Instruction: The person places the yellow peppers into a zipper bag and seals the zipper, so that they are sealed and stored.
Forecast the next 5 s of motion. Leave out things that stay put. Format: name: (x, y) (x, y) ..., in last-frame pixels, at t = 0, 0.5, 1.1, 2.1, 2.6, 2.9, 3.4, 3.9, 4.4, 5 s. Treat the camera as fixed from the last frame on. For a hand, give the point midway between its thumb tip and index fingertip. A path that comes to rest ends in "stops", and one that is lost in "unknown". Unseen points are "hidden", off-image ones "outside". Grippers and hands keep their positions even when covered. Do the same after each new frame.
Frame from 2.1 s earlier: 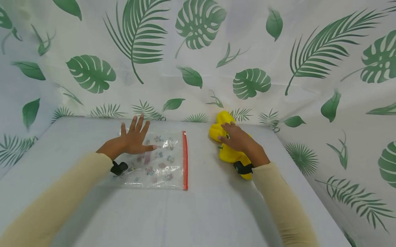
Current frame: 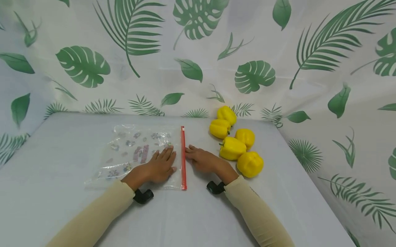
clear zipper bag with red seal: (142, 156) (137, 155) (137, 154) (140, 151) (142, 148) (147, 141) (153, 140) (156, 140) (161, 143) (165, 145)
left hand: (183, 160) (174, 160) (171, 163) (182, 160) (178, 158) (172, 150) (168, 145) stops

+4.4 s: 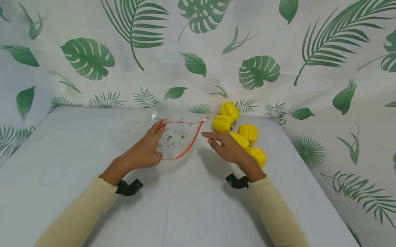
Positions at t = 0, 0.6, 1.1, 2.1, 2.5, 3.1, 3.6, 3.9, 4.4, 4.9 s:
clear zipper bag with red seal: (165, 136) (168, 138) (168, 138) (171, 137) (173, 138) (172, 139) (173, 139) (174, 139) (174, 140) (170, 140)
yellow bell pepper: (257, 157) (257, 157) (257, 157) (252, 160) (252, 160) (246, 159) (233, 154) (223, 153) (206, 152) (187, 148)
left hand: (169, 136) (171, 137) (169, 136) (171, 135) (172, 136) (172, 137) (173, 137) (174, 138) (175, 140) (176, 141)
right hand: (212, 138) (233, 141) (252, 143) (259, 154) (258, 154) (253, 153) (241, 149) (233, 148) (219, 147) (200, 142)

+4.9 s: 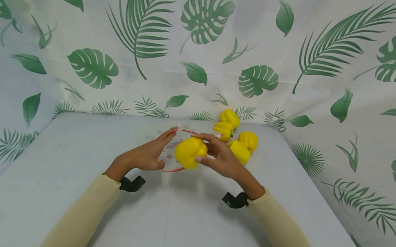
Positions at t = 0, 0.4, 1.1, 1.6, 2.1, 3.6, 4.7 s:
yellow bell pepper: (191, 153) (184, 154) (187, 157) (189, 154) (190, 153) (171, 146) (171, 146)
right hand: (202, 148) (195, 147) (197, 150) (199, 146) (200, 144) (219, 141) (243, 137)

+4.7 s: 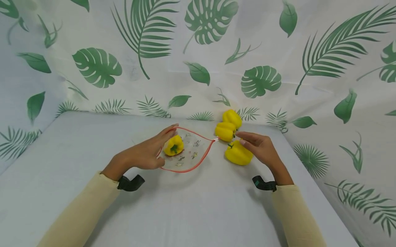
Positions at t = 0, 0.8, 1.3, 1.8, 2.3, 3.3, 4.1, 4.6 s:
yellow bell pepper: (238, 153) (238, 153) (238, 152) (238, 152) (235, 152) (232, 151) (236, 144) (238, 142)
right hand: (245, 137) (250, 142) (247, 143) (243, 144) (240, 147) (238, 145) (242, 138) (243, 137)

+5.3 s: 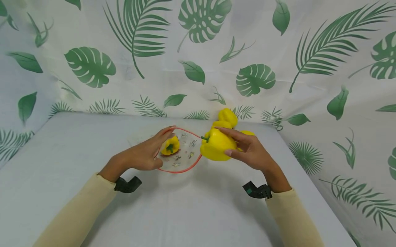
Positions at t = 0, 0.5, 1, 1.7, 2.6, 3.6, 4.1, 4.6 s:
yellow bell pepper: (218, 145) (202, 148) (191, 152) (189, 159) (190, 154) (182, 149) (180, 152) (180, 152)
right hand: (229, 141) (213, 146) (204, 151) (198, 156) (199, 153) (202, 148) (209, 147) (221, 136)

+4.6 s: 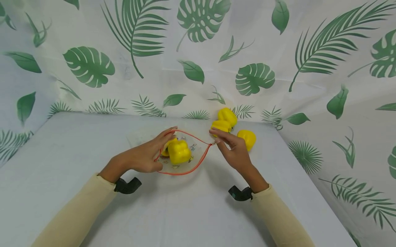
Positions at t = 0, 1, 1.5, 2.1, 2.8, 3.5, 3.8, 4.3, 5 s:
yellow bell pepper: (247, 139) (247, 139) (247, 139) (244, 142) (245, 144) (244, 144) (242, 143) (235, 141) (231, 139)
right hand: (221, 136) (247, 128) (259, 129) (259, 134) (257, 135) (256, 136) (255, 136) (248, 134) (244, 133)

